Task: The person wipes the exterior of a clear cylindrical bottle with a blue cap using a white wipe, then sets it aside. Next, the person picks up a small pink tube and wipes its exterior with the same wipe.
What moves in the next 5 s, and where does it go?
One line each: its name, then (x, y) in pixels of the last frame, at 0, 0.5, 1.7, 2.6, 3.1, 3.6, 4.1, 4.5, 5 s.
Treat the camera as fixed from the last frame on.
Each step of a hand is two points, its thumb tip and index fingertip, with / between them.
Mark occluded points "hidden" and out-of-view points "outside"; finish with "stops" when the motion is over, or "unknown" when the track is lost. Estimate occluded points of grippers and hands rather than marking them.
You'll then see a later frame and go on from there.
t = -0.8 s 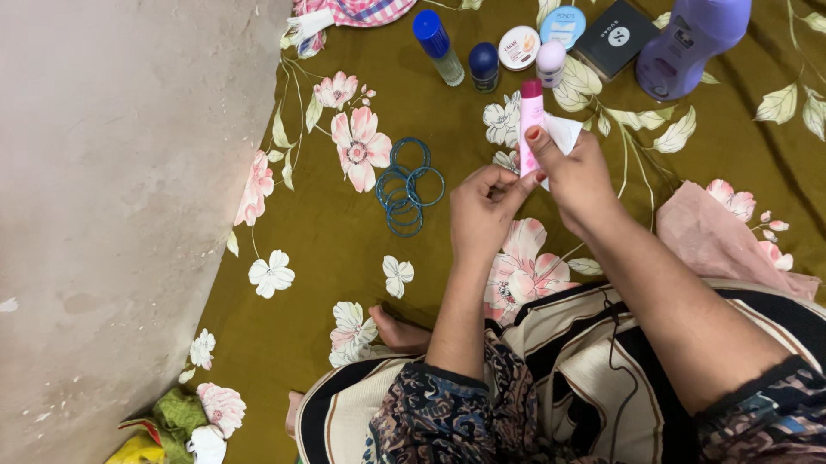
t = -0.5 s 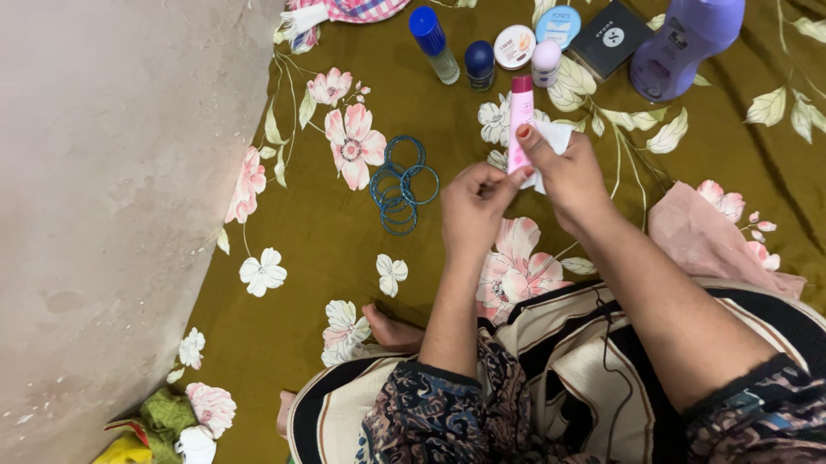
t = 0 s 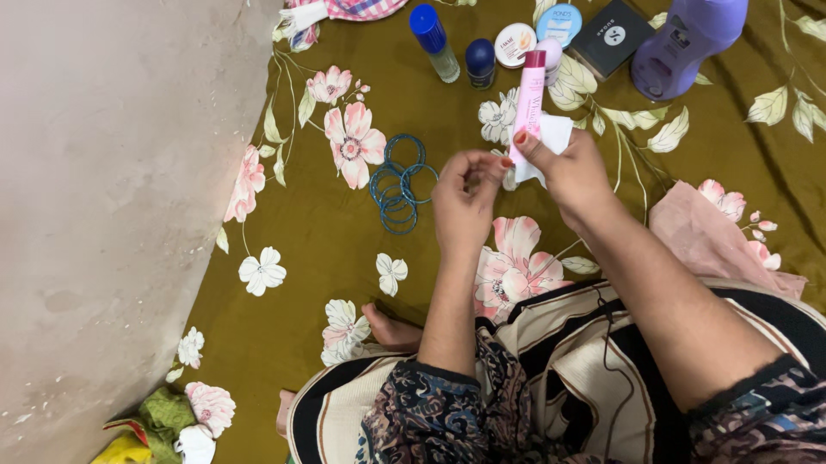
small pink tube with magenta cap: (529, 106) (465, 143) (506, 155) (523, 137) (509, 146) (534, 134) (521, 134) stops
white wipe: (550, 138) (514, 163) (536, 142) (556, 135) (548, 137) (566, 130) (551, 137) (554, 140) (546, 145)
left hand: (505, 161)/(496, 161) (469, 157)/(473, 154) (505, 165)/(502, 171) (505, 166)/(507, 159) (515, 170)/(498, 163) (524, 178)/(530, 190) (526, 177)/(527, 192) (531, 179)/(510, 204) (517, 175)/(497, 193)
right hand: (521, 136)/(515, 137) (488, 180)/(492, 177) (510, 147)/(492, 138) (529, 128)/(517, 127) (518, 137)/(506, 137) (546, 118)/(524, 133) (522, 133)/(510, 150) (533, 128)/(518, 152) (513, 148)/(506, 151)

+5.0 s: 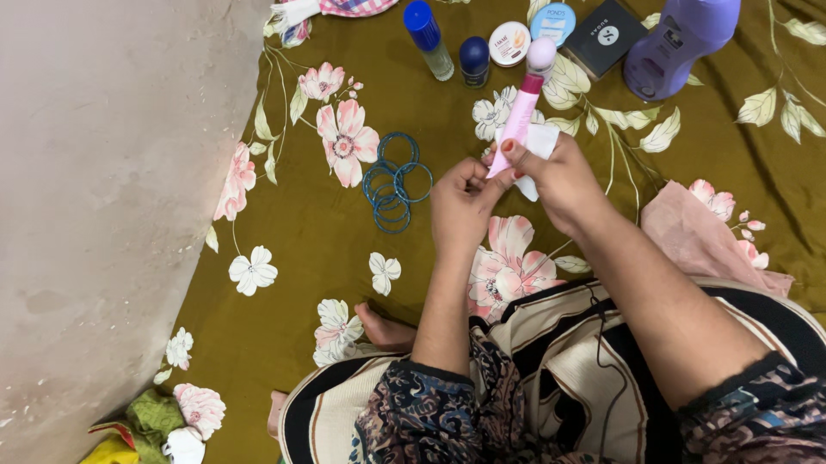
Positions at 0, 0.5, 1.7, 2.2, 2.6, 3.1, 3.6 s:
small pink tube with magenta cap: (516, 125) (498, 139) (526, 149) (526, 144) (521, 155) (500, 172) (485, 173)
white wipe: (541, 143) (525, 151) (548, 130) (552, 131) (543, 140) (521, 158) (507, 169)
left hand: (512, 172)/(492, 190) (474, 159)/(470, 140) (527, 170)/(514, 137) (522, 169)/(509, 147) (498, 157)/(492, 139) (477, 152)/(493, 139) (455, 154)/(474, 141)
right hand: (509, 145)/(501, 148) (499, 156)/(492, 155) (533, 121)/(509, 123) (535, 119)/(514, 126) (518, 135)/(505, 147) (498, 155)/(487, 174) (485, 183)/(480, 192)

